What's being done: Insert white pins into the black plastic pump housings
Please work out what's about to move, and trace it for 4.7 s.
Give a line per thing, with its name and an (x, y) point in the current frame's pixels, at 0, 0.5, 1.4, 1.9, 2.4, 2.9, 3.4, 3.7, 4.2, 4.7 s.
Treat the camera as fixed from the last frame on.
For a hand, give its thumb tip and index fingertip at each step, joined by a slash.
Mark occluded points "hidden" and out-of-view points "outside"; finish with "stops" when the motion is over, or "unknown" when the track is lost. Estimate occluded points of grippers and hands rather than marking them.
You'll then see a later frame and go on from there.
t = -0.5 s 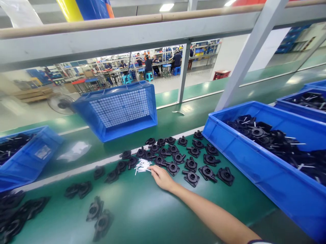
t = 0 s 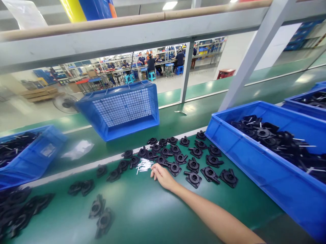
black plastic pump housing: (104, 222) (114, 213) (131, 198) (150, 188) (151, 188) (152, 190) (138, 185) (140, 187) (141, 186) (152, 188)
white pin: hidden (153, 169) (151, 173) (154, 183) (153, 186) (149, 184) (145, 183) hidden hidden hidden
right hand: (154, 169)/(152, 170) (154, 168)/(152, 174) (154, 172)/(150, 176) (156, 179)/(153, 184) (154, 182)/(152, 189) (155, 184)/(155, 193) (155, 184)/(151, 185) (155, 182)/(153, 188) (155, 182)/(153, 188) (153, 186)/(151, 184)

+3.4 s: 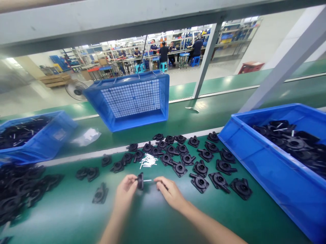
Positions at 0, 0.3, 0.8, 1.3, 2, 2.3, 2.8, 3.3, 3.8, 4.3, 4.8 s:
black plastic pump housing: (141, 182) (142, 184) (144, 183) (154, 187) (165, 182) (168, 180) (161, 181) (159, 185) (159, 186) (160, 185) (159, 189)
white pin: (148, 181) hidden hidden hidden hidden (163, 187) (157, 186) (154, 191) (155, 192) (155, 191) (155, 194)
left hand: (138, 181)/(138, 180) (141, 185)/(142, 183) (142, 185)/(144, 180) (150, 193)/(152, 183) (142, 185)/(142, 178) (143, 185)/(144, 180) (148, 187)/(149, 182) (155, 194)/(158, 199) (155, 193)/(156, 204) (153, 190)/(154, 200) (156, 195)/(152, 201)
right hand: (158, 183)/(153, 183) (158, 181)/(155, 186) (158, 181)/(155, 187) (156, 184)/(153, 182) (164, 172)/(162, 176) (165, 172)/(162, 176) (163, 174)/(162, 178) (160, 178)/(159, 181) (160, 180)/(157, 184) (161, 178)/(158, 181) (159, 180)/(157, 184)

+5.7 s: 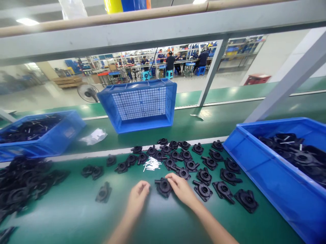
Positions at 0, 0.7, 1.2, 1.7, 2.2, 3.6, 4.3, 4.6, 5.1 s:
black plastic pump housing: (164, 187) (160, 188) (169, 186) (162, 187) (233, 157) hidden hidden hidden hidden
black plastic pump housing: (103, 193) (103, 193) (103, 193) (103, 193) hidden hidden (134, 198) (138, 195) (145, 192)
white pin: hidden hidden (163, 192) (191, 176) (222, 158) hidden hidden hidden hidden
left hand: (149, 185)/(149, 189) (159, 194)/(161, 199) (152, 186)/(154, 185) (137, 178)/(137, 176) (117, 177)/(109, 172) (133, 184)/(130, 182) (135, 204)/(138, 195) (142, 199)/(142, 193) (143, 180)/(151, 186)
right hand: (168, 178)/(165, 181) (164, 181)/(161, 185) (170, 179)/(165, 180) (167, 180)/(164, 181) (226, 154)/(226, 158) (162, 166)/(159, 165) (163, 180)/(162, 181) stops

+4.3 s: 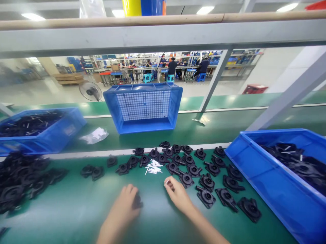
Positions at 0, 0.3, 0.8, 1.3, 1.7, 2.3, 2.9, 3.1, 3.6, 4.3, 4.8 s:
black plastic pump housing: (137, 201) (142, 198) (150, 196) (153, 198) (152, 197) (153, 198) (152, 202) (153, 202) (154, 200) (158, 199) (161, 195)
white pin: (167, 182) (167, 184) (169, 183) (168, 187) (161, 189) (159, 199) (157, 201) (158, 202) (159, 200) hidden hidden
left hand: (137, 208)/(140, 198) (145, 203)/(145, 196) (146, 183)/(154, 190) (149, 185)/(158, 195) (149, 185)/(158, 194) (150, 186)/(158, 195) (151, 188)/(153, 198) (151, 187)/(154, 200) (151, 189)/(155, 198) (156, 191)/(154, 195) (156, 190)/(155, 194)
right hand: (166, 184)/(165, 185) (164, 184)/(165, 186) (166, 183)/(167, 186) (165, 186)/(166, 189) (162, 190)/(160, 193) (160, 199)/(156, 201) (159, 202)/(156, 205) (158, 202)/(156, 205) (158, 200)/(157, 205) (161, 196)/(157, 188) (158, 202)/(157, 184)

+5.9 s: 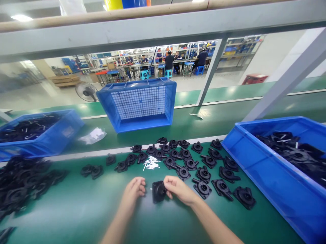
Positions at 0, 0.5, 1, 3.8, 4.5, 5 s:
black plastic pump housing: (159, 191) (158, 186) (156, 181) hidden hidden hidden
right hand: (162, 184)/(164, 189) (164, 177)/(168, 185) (163, 180)/(166, 182) (325, 193)/(325, 185) outside (162, 169)/(161, 170)

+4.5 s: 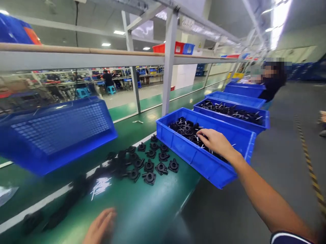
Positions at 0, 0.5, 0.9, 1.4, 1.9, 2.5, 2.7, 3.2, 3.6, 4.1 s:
black plastic pump housing: (53, 215) (53, 215) (53, 215) (53, 215) (61, 218) (92, 210) (95, 210) (97, 211) (101, 211) (105, 207)
white pin: hidden hidden hidden (109, 188) (112, 193) (104, 206) (104, 207) (105, 208) (106, 208) hidden
right hand: (199, 137)/(197, 137) (111, 183)/(112, 185) (112, 182)/(111, 183) (114, 189)/(112, 191) (111, 198)/(113, 198) (106, 206)/(107, 210) (106, 209)/(107, 212) (107, 208)/(108, 213) (107, 210)/(109, 213) (106, 214)/(102, 200)

